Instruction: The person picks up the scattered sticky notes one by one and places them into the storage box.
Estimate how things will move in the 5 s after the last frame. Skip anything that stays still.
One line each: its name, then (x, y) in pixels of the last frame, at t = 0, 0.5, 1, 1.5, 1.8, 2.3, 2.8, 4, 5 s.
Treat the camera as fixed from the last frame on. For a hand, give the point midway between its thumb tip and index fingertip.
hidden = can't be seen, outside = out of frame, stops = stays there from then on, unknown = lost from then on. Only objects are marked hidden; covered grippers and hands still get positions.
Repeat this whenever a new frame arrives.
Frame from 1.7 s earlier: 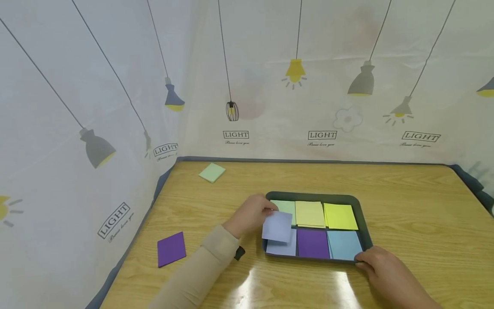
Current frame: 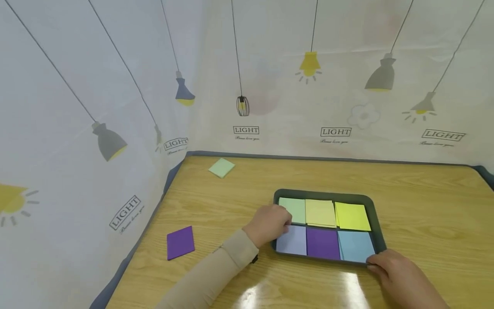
dark purple sticky note pad: (181, 243) (181, 243) (181, 243) (181, 243) (181, 243) (181, 243) (179, 246) (185, 242) (218, 232)
left hand: (286, 225) (279, 199) (256, 190) (237, 198) (226, 204) (204, 214) (188, 227) (191, 226) (218, 211)

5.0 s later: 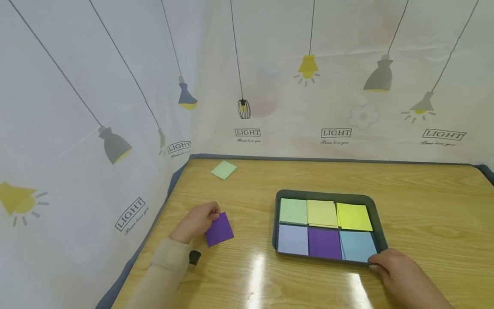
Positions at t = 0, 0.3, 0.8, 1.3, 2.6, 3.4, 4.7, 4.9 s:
dark purple sticky note pad: (219, 229) (229, 226) (249, 225) (275, 227) (314, 242) (321, 243) stops
left hand: (220, 212) (230, 210) (250, 208) (278, 210) (316, 224) (322, 226) (302, 219) (296, 216)

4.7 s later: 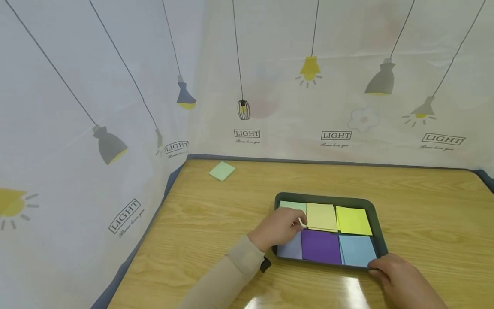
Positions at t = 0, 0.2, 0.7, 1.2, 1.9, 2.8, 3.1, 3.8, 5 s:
left hand: (302, 222) (295, 219) (281, 208) (264, 204) (244, 199) (233, 183) (233, 180) (226, 177) (224, 174)

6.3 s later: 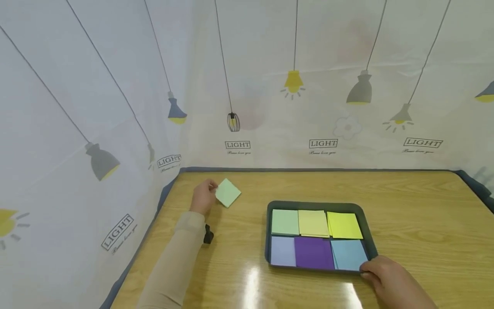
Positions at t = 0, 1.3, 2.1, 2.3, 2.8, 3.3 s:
light green sticky note pad: (227, 192) (268, 204) (279, 221) (281, 221) (284, 219) (286, 222)
left hand: (218, 187) (260, 190) (275, 203) (277, 202) (280, 201) (281, 205)

